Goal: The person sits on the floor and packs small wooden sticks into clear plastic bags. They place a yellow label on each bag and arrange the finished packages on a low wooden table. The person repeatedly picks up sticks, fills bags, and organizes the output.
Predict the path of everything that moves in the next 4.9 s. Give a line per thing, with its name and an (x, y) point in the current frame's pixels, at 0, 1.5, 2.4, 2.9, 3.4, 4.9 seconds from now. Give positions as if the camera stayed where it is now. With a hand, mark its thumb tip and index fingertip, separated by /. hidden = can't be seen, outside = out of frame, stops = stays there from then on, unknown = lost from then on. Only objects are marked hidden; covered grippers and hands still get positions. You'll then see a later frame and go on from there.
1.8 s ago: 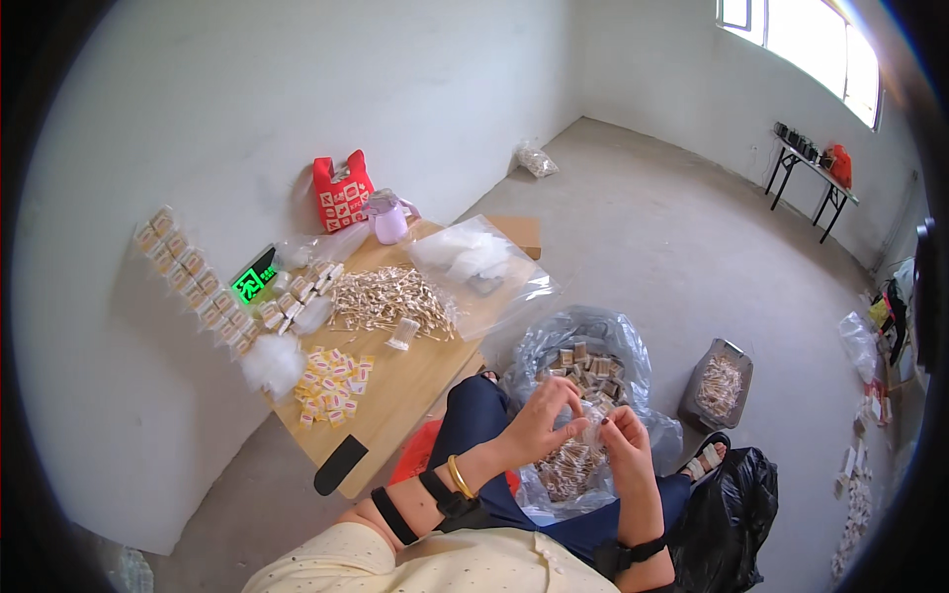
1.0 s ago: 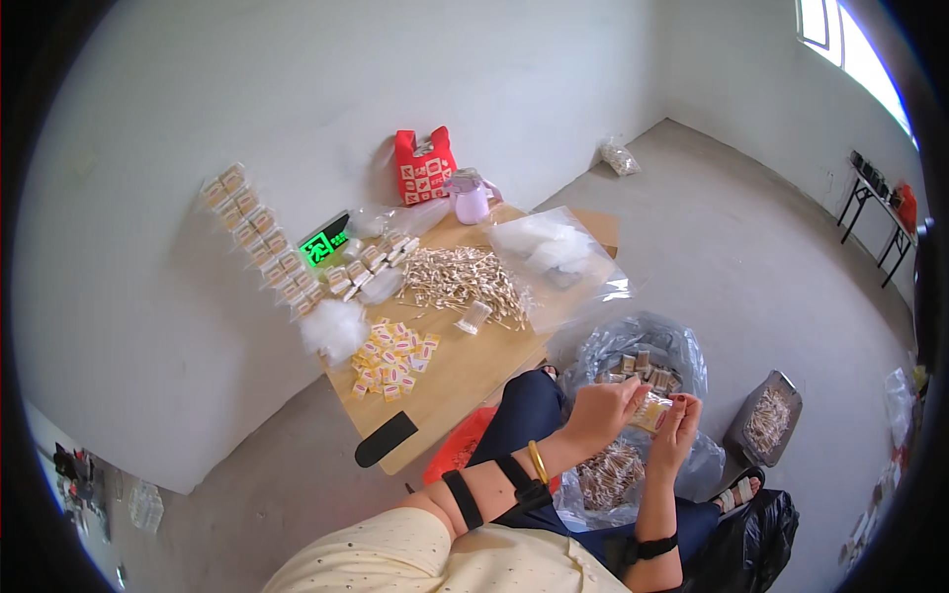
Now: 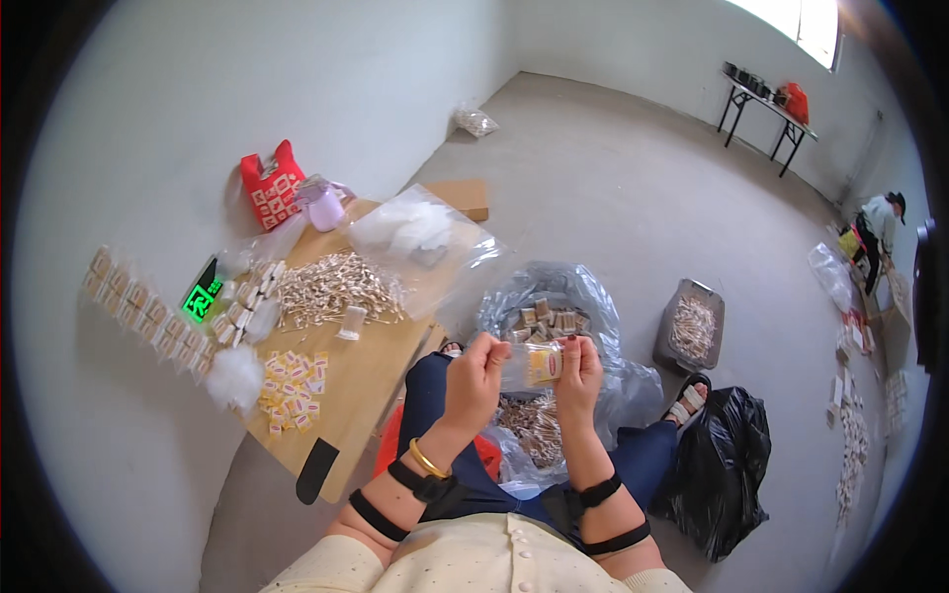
small clear plastic bag: (526, 365) (517, 359) (334, 437) (326, 445) stops
bundle of cotton swabs: (543, 363) (587, 361) (550, 368) (490, 388) (514, 394) hidden
yellow paper label: (546, 363) (593, 363) (555, 369) (493, 386) (450, 381) hidden
left hand: (505, 342)/(498, 353) (491, 337)/(478, 353) (353, 446)/(328, 420) (432, 405)/(412, 377) (446, 389)/(436, 385) (369, 338)/(371, 337)
right hand: (573, 339)/(559, 348) (612, 345)/(599, 352) (569, 349)/(560, 355) (510, 355)/(503, 368) (536, 365)/(528, 377) (532, 380)/(529, 381)

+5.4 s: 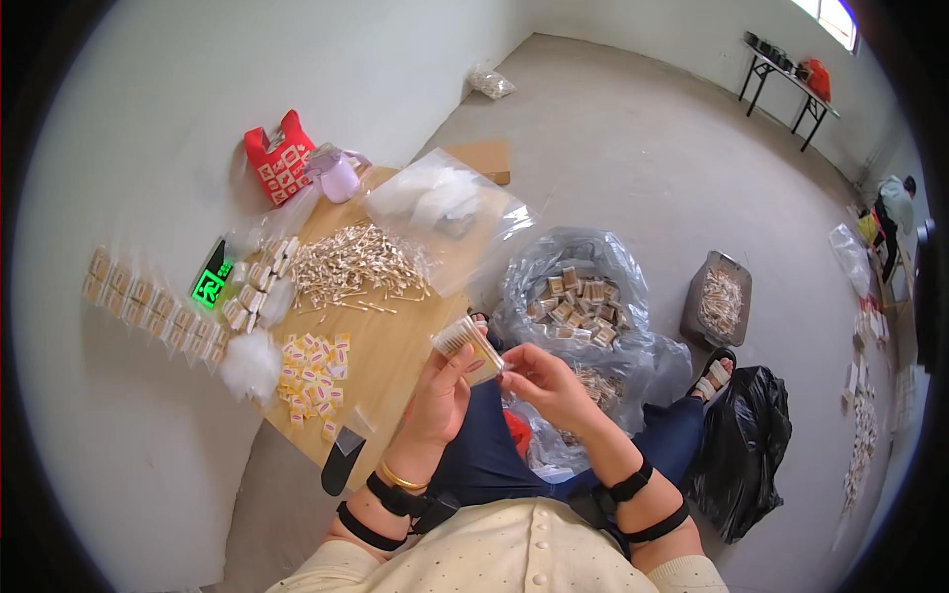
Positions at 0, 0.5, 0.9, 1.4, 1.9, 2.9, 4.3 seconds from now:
small clear plastic bag with yellow label: (469, 351) (505, 377) (544, 357) (548, 390) (522, 366) (499, 339) (479, 353)
bundle of cotton swabs: (469, 351) (504, 375) (544, 354) (549, 386) (525, 363) (507, 335) (500, 343)
left hand: (465, 347)/(469, 325) (509, 377)/(487, 345) (543, 386)/(531, 381) (531, 376)/(523, 370) (485, 334)/(505, 359) (481, 306)/(474, 318) (476, 341)/(467, 348)
right hand: (506, 377)/(503, 365) (543, 369)/(541, 365) (542, 385)/(551, 383) (568, 376)/(575, 375) (565, 334)/(555, 333) (532, 310)/(523, 321) (528, 307)/(522, 321)

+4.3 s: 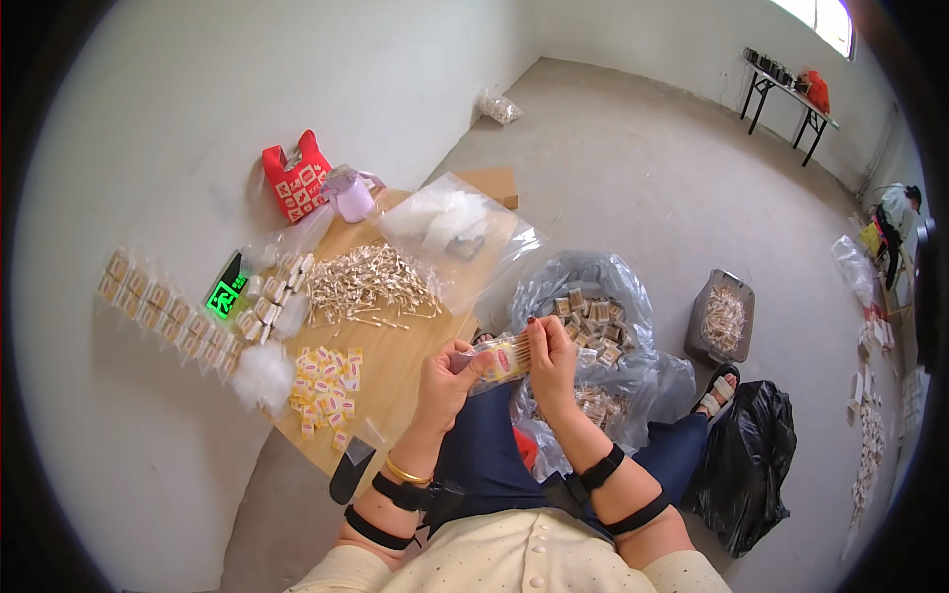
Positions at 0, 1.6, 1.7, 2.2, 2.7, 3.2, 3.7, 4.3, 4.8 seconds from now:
small clear plastic bag with yellow label: (489, 362) (347, 449) (345, 451) (346, 447) hidden hidden hidden hidden hidden
bundle of cotton swabs: (509, 356) (598, 373) (607, 376) (596, 418) hidden hidden hidden hidden hidden
left hand: (487, 352)/(478, 358) (399, 443)/(370, 418) (399, 443)/(369, 418) (391, 440)/(367, 414) (434, 300)/(421, 273) (595, 346)/(591, 341) (553, 318)/(545, 328) (560, 313)/(540, 311) (576, 300)/(559, 310)
right hand: (535, 321)/(530, 335) (623, 350)/(612, 361) (628, 351)/(617, 362) (641, 411)/(646, 416) (567, 400)/(567, 405) (624, 369)/(620, 374) (615, 325)/(622, 326) (600, 316)/(617, 315) (587, 317)/(603, 312)

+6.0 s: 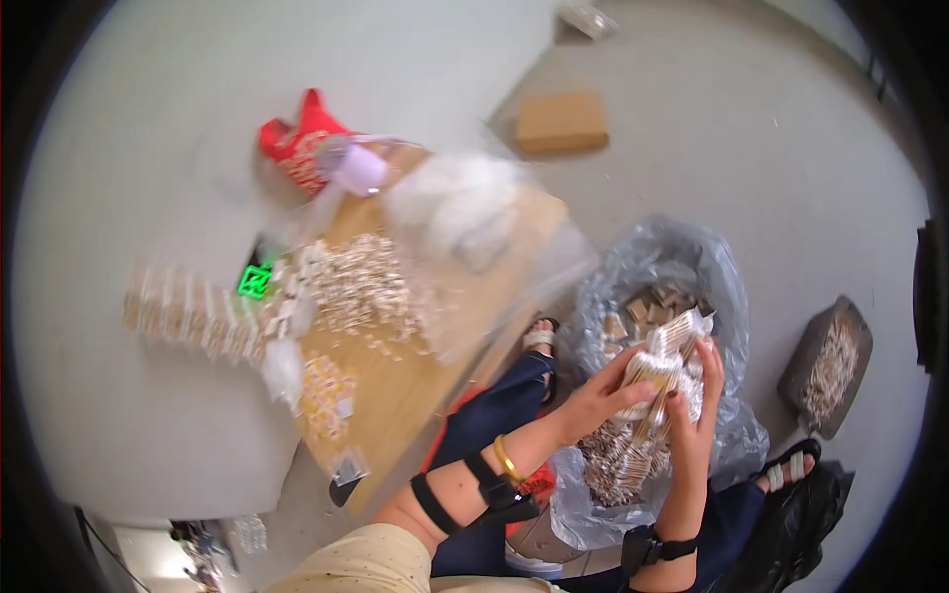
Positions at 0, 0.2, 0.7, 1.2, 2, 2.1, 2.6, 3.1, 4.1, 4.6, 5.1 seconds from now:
bunch of cotton swab packets: (664, 371) (478, 438) (364, 437) (348, 395) stops
small clear plastic bag with yellow label: hidden hidden hidden hidden (357, 431) (346, 433) (399, 475) (508, 575) outside (489, 586) (523, 571)
bundle of cotton swabs: hidden hidden hidden hidden (367, 428) (357, 429) (411, 464) (514, 564) outside (491, 587) (531, 568)
left hand: (646, 382)/(651, 346) (466, 454)/(487, 402) (348, 433)/(379, 421) (330, 385)/(354, 382) (375, 444)/(338, 421) (367, 445)/(329, 422) (404, 501)/(361, 469) (510, 583)/(504, 573) (426, 568)/(479, 569) (456, 556)/(489, 556) (489, 544)/(499, 546)
right hand: (671, 390)/(698, 343) (499, 456)/(530, 389) (374, 431)/(380, 395) (346, 379)/(358, 353) (429, 384)/(433, 380) (414, 400)/(417, 395) (421, 481)/(427, 477) (511, 584)/(529, 582) outside outside (575, 591)/(572, 566)

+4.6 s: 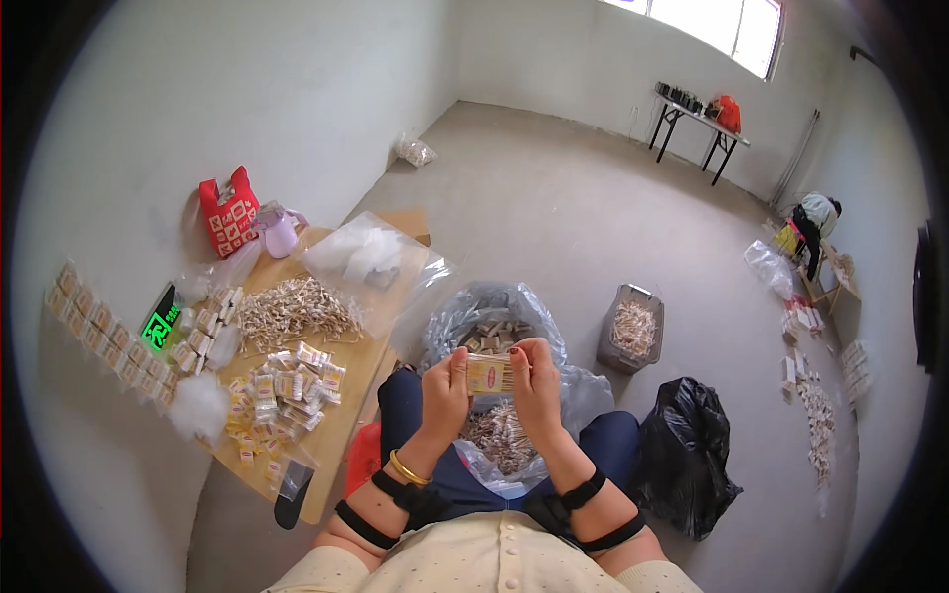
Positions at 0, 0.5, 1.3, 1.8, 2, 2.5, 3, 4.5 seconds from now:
small clear plastic bag with yellow label: (488, 374) (504, 363) (500, 357) (496, 354) (499, 364) (496, 371) (452, 377) (280, 468)
bundle of cotton swabs: (489, 374) (501, 367) (509, 360) (546, 351) (596, 360) (539, 414) hidden hidden
left hand: (462, 350)/(473, 376) (474, 341)/(474, 370) (456, 339)/(458, 367) (478, 357)/(471, 366) (482, 366)/(474, 374) (482, 373)/(475, 377) (442, 378)/(436, 385) (260, 468)/(275, 474)
right hand: (517, 348)/(518, 352) (531, 339)/(520, 350) (540, 332)/(528, 348) (572, 336)/(560, 348) (618, 347)/(604, 358) (563, 392)/(571, 391) (475, 381)/(469, 376) (372, 416)/(370, 423)

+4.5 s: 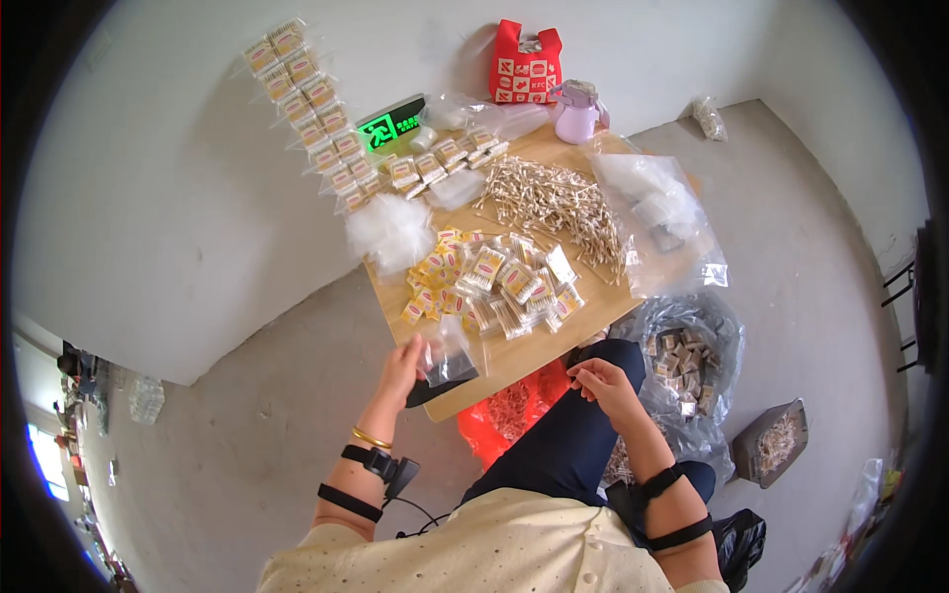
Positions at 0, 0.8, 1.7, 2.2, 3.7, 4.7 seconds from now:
cotton swab packet with yellow label: hidden hidden (573, 341) (657, 385) (686, 391) (695, 390)
left hand: (422, 335)/(431, 348) (483, 366)/(457, 326) (571, 349)/(570, 321) (650, 401)/(634, 395) (679, 363)/(662, 383) (685, 358)/(666, 373)
right hand: (579, 371)/(570, 373) (591, 378)/(581, 382) (613, 353)/(609, 349) (642, 405)/(652, 405) (729, 375)/(722, 377) (740, 370)/(713, 366)

